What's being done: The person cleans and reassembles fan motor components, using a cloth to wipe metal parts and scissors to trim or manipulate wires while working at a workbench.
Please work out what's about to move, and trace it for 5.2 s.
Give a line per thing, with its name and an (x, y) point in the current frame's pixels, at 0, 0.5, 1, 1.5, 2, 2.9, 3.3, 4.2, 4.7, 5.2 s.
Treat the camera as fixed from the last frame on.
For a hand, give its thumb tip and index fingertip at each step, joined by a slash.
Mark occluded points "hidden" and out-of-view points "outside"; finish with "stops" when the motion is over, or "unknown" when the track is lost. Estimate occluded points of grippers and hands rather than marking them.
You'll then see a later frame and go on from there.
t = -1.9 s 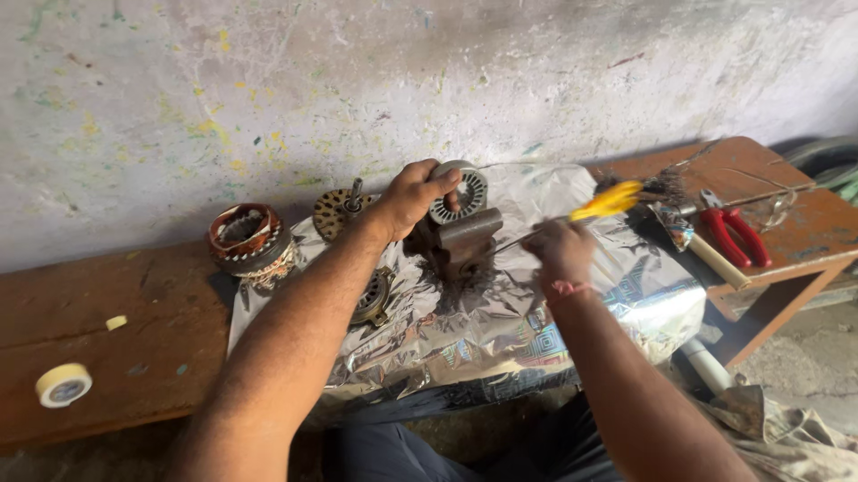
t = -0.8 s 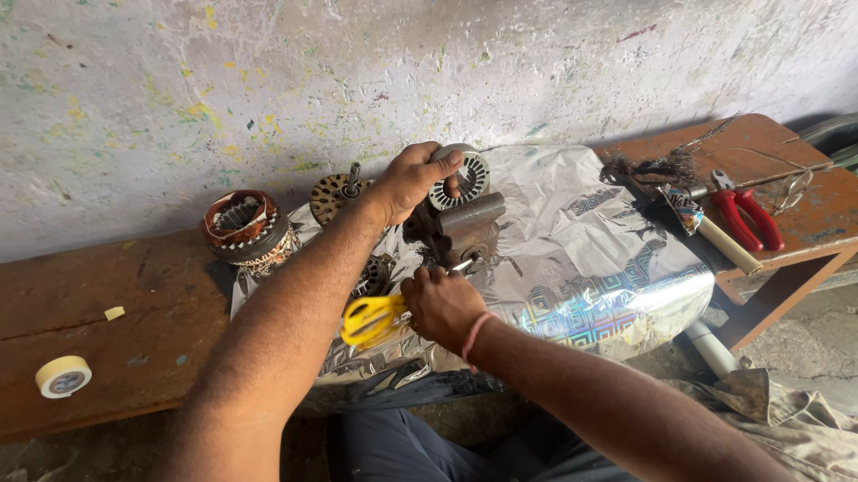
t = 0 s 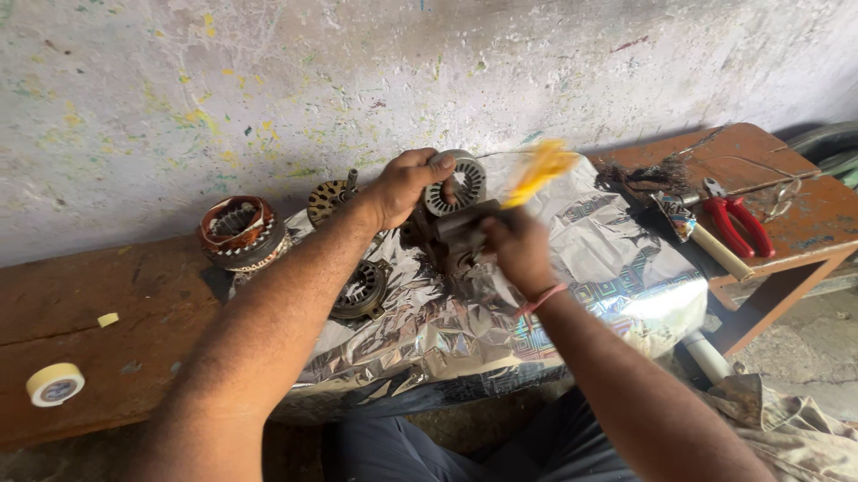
yellow-handled scissors: (520, 194) (540, 230) (458, 315) (492, 256) (508, 207) (494, 292) (419, 319) (557, 219) stops
left hand: (452, 160)/(454, 176) (451, 162)/(451, 177) (452, 159)/(457, 173) (451, 158)/(453, 173) (450, 159)/(453, 172) (455, 159)/(458, 172) (459, 157)/(458, 175) (446, 208)/(419, 175) (472, 283)/(464, 268) (477, 280)/(476, 262)
right hand: (485, 230)/(483, 226) (513, 241)/(514, 234) (457, 309)/(455, 291) (475, 265)/(478, 250) (478, 231)/(480, 227) (489, 281)/(489, 272) (440, 311)/(445, 297) (457, 184)/(465, 159) (460, 185)/(468, 160) (466, 163)/(478, 149)

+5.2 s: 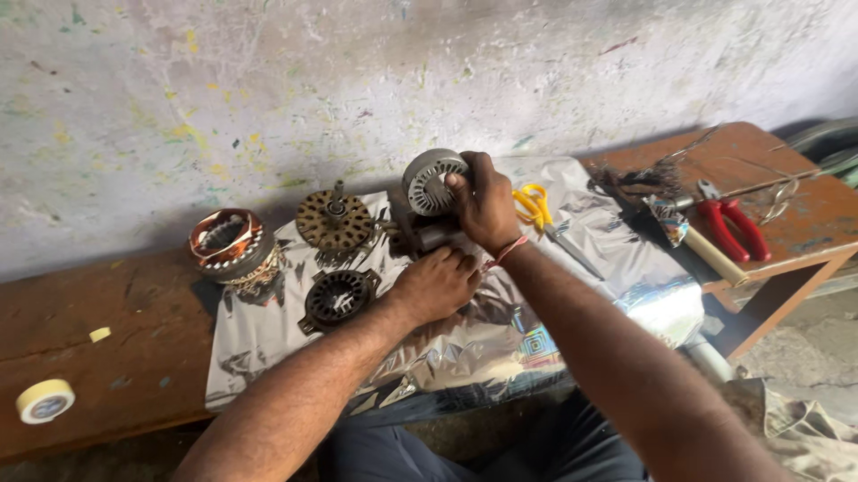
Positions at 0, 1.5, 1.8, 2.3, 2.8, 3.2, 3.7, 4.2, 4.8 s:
yellow-handled scissors: (548, 228) (548, 228) (548, 228) (548, 228) (548, 228) (548, 228) (548, 228) (561, 197) (578, 159)
left hand: (468, 287)/(467, 269) (464, 298)/(458, 288) (468, 285)/(465, 272) (468, 287)/(469, 274) (466, 294)/(464, 281) (467, 289)/(468, 272) (452, 263)/(450, 263) (435, 202)/(415, 197) (435, 201)/(414, 192)
right hand: (453, 171)/(466, 156) (455, 177)/(468, 161) (452, 181)/(464, 163) (454, 179)/(466, 162) (453, 178)/(465, 162) (453, 179)/(465, 162) (454, 179)/(465, 163) (495, 163)/(491, 155) (556, 181)/(565, 162)

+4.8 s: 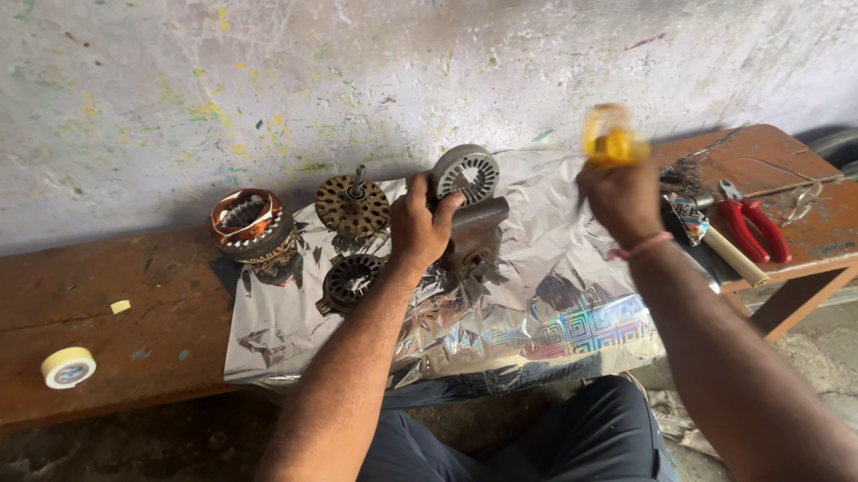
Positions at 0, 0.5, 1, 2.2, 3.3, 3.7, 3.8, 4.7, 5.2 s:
yellow-handled scissors: (606, 154) (593, 222) (590, 207) (550, 212) (594, 208) (610, 240) (606, 245) (538, 212) (419, 350)
right hand: (581, 176)/(590, 157) (565, 219)/(569, 201) (575, 212)/(578, 195) (559, 206)/(554, 190) (603, 200)/(601, 198) (624, 233)/(632, 204) (616, 231)/(620, 204) (525, 228)/(521, 214) (423, 379)/(404, 343)

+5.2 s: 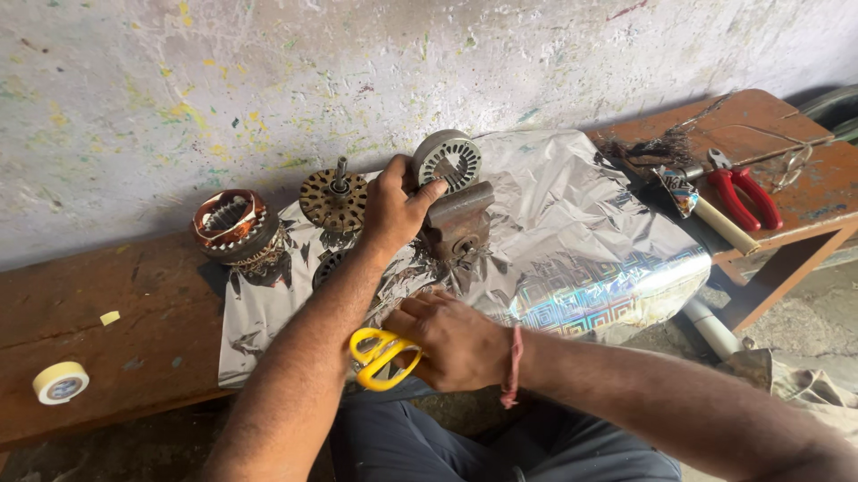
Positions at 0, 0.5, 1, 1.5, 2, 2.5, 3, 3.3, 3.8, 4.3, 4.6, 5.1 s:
yellow-handled scissors: (399, 343) (405, 316) (403, 331) (389, 304) (390, 305) (389, 277) (458, 192) (450, 181) (446, 210) (460, 214) (503, 188) (524, 184)
left hand: (444, 182)/(424, 176) (449, 187)/(429, 176) (453, 191)/(430, 177) (453, 191)/(431, 178) (452, 191)/(430, 177) (451, 195)/(430, 174) (447, 200)/(433, 179) (443, 192)/(427, 174) (427, 200)/(422, 168) stops
right hand: (404, 372)/(383, 337) (403, 344)/(402, 309) (404, 344)/(401, 335) (375, 320)/(357, 290) (377, 319)/(361, 291) (383, 287)/(386, 274) (447, 198)/(478, 142) (474, 171)/(437, 139) (427, 182)/(395, 148) (446, 200)/(443, 171) (494, 176)/(509, 159) (491, 221)/(505, 197)

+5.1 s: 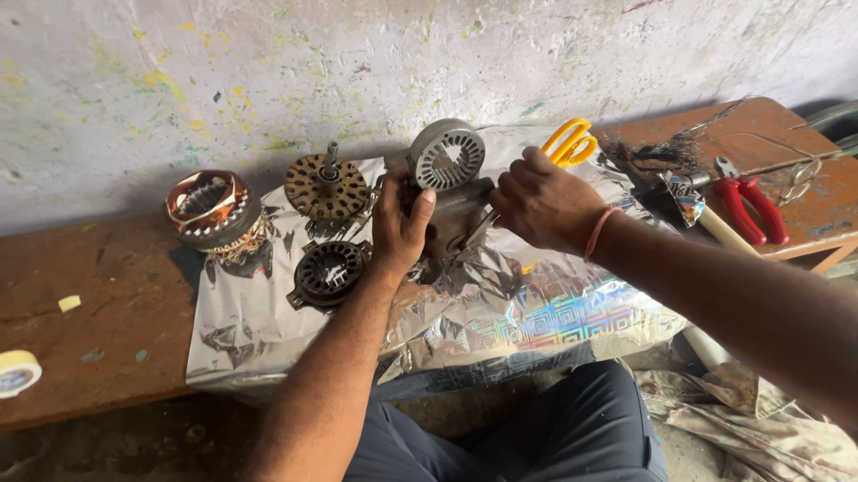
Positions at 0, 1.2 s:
yellow-handled scissors: (530, 185) (542, 200)
right hand: (494, 222)/(509, 197) (501, 227)/(523, 215)

